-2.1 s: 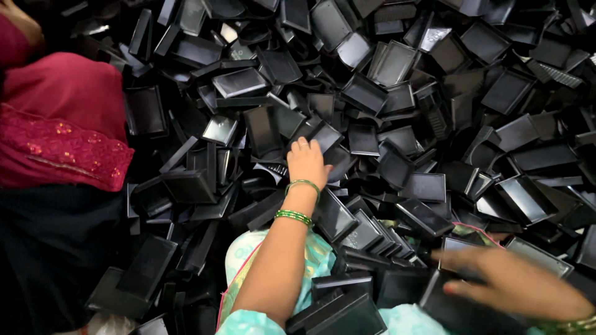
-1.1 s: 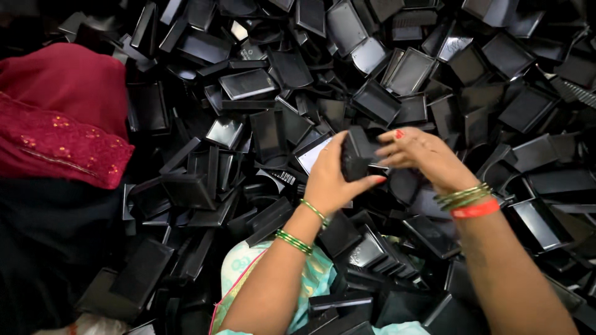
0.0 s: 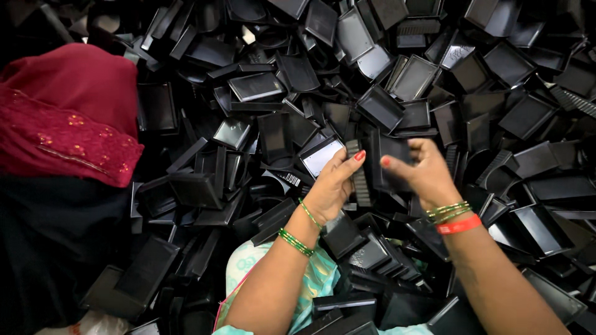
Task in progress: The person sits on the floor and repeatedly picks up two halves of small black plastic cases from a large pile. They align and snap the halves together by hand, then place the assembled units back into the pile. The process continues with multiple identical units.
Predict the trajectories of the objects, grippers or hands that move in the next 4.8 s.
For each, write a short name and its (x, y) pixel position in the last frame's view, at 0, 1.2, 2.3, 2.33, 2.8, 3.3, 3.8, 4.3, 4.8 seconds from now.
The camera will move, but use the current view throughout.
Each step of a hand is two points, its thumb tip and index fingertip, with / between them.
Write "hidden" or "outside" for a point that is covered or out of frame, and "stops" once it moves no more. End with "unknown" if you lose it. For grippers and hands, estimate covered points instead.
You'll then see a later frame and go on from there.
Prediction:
ribbed black plastic case half: (358, 175) (368, 159) hidden hidden hidden hidden hidden hidden hidden
black plastic case half: (391, 163) (379, 159) hidden hidden hidden hidden hidden hidden hidden
black plastic case half: (380, 109) (380, 109) (380, 109) (380, 109) (380, 109) (381, 111) (391, 143) (376, 141) (414, 137)
left hand: (358, 156)/(368, 149) (358, 164)/(372, 156) (335, 165)/(316, 136) (333, 166)/(315, 135) (325, 169)/(310, 139) (322, 145)/(315, 122) (361, 204)/(348, 171) (365, 205)/(352, 174) (374, 173)/(355, 141)
right hand: (385, 160)/(402, 141) (369, 168)/(388, 137) (519, 306)/(532, 306) (519, 314)/(531, 312) (444, 199)/(437, 189) (363, 125)/(391, 115) (393, 124)/(386, 129) (367, 156)/(376, 131) (420, 165)/(421, 128)

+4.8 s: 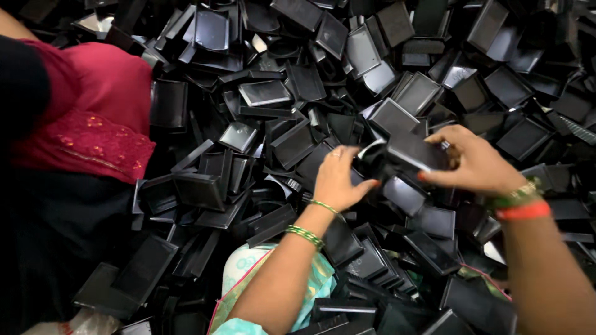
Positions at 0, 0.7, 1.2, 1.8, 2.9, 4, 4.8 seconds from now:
black plastic case half: (416, 154) (410, 163) (458, 205) (413, 184) (404, 198) (398, 188) (420, 205)
ribbed black plastic case half: hidden (384, 278) (378, 295) (396, 196) (391, 192) (393, 187) (417, 207)
left hand: (375, 185)/(359, 153) (395, 242)/(388, 208) (387, 270)/(386, 258) (397, 222)/(389, 171) (389, 199)/(388, 163) (375, 183)/(380, 180) (413, 229)/(409, 221)
right hand: (420, 180)/(423, 145) (418, 187)/(403, 164) (473, 234)/(451, 208) (418, 207)/(408, 183) (400, 225)/(408, 188) (398, 218)/(419, 180) (444, 186)/(435, 193)

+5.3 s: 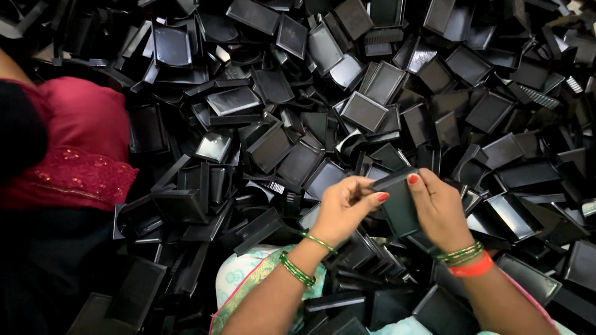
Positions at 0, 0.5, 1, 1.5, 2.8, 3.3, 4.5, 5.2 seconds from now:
black plastic case half: (400, 202) outside hidden hidden hidden hidden hidden hidden
ribbed black plastic case half: (398, 202) outside hidden hidden hidden hidden hidden hidden
black plastic case half: hidden hidden hidden hidden (268, 144) (276, 146) (323, 167) (324, 165)
ribbed black plastic case half: hidden hidden hidden hidden hidden (326, 164) (351, 169) (337, 161)
left hand: (381, 196)/(379, 186) (320, 155)/(326, 153) (285, 147)/(288, 148) (292, 144)/(294, 144) (254, 135)/(258, 135) (269, 137)/(267, 130) (322, 151)/(324, 139) (308, 157)/(336, 151)
right hand: (410, 176)/(412, 186) (535, 329)/(525, 312) (414, 225)/(409, 207) (330, 169)/(327, 165) (292, 199)/(290, 180) (342, 155)/(344, 145) (343, 172)/(355, 147) (326, 170)/(331, 138)

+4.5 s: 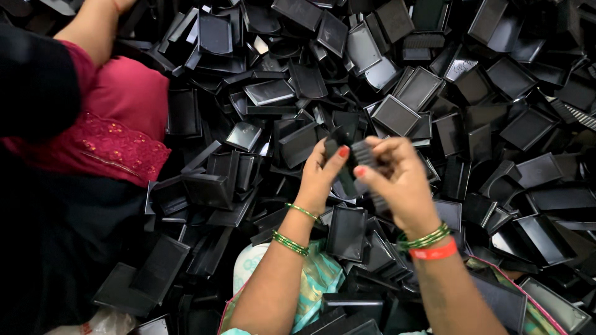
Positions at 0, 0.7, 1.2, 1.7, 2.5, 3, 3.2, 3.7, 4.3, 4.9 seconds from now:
black plastic case half: (340, 166) (341, 163) (341, 168) (462, 260) hidden hidden hidden hidden hidden hidden
ribbed black plastic case half: (369, 170) (355, 161) (345, 168) (466, 260) hidden hidden hidden hidden hidden hidden
black plastic case half: hidden hidden hidden hidden (294, 128) (293, 153) (293, 154) (297, 154) (297, 155) (292, 156)
left hand: (341, 150)/(343, 138) (326, 154)/(354, 151) (337, 145)/(332, 152) (377, 203)/(347, 204) (269, 132)/(276, 126) (263, 129)/(301, 127) (281, 131)/(301, 128) (286, 132)/(303, 133) (286, 133)/(302, 133) (281, 131)/(296, 132)
right hand: (360, 172)/(375, 148) (343, 168)/(352, 137) (359, 172)/(358, 148) (489, 276)/(483, 247) (332, 201)/(328, 185) (323, 208)/(319, 196) (334, 205)/(329, 188) (351, 195)/(359, 178) (323, 201)/(329, 170) (324, 209)/(311, 184)

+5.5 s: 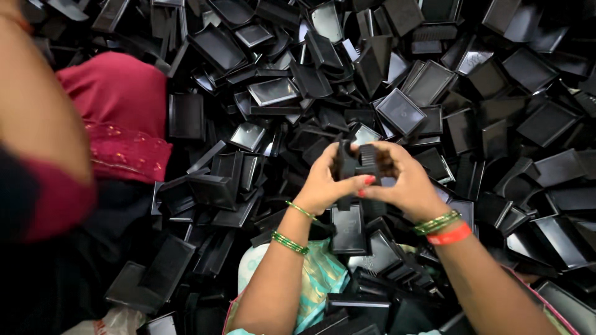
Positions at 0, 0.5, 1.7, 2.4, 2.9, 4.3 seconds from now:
black plastic case half: (346, 169) (348, 172) (359, 178) (298, 157) (265, 155) (290, 147)
ribbed black plastic case half: (370, 169) (375, 180) (391, 166) hidden hidden hidden
left hand: (365, 182)/(356, 150) (370, 192)/(361, 146) (379, 193)/(373, 157) (282, 132)/(302, 131) (241, 134)/(252, 131) (289, 123)/(283, 123)
right hand: (362, 192)/(369, 146) (363, 205)/(375, 152) (404, 179)/(404, 161) outside/(506, 318) (317, 165)/(336, 141) (320, 166)/(331, 165)

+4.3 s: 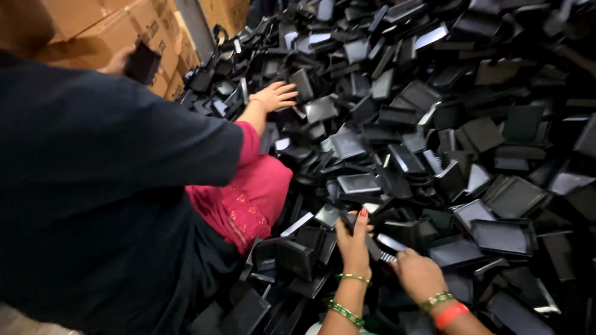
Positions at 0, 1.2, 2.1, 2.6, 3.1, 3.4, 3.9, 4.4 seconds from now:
black plastic case half: (361, 236) outside outside outside outside outside outside outside
ribbed black plastic case half: (391, 251) outside outside outside outside outside outside outside
left hand: (363, 215)/(357, 213) (451, 310)/(453, 288) outside outside outside outside outside outside
right hand: (388, 260)/(399, 261) outside outside outside outside outside outside outside

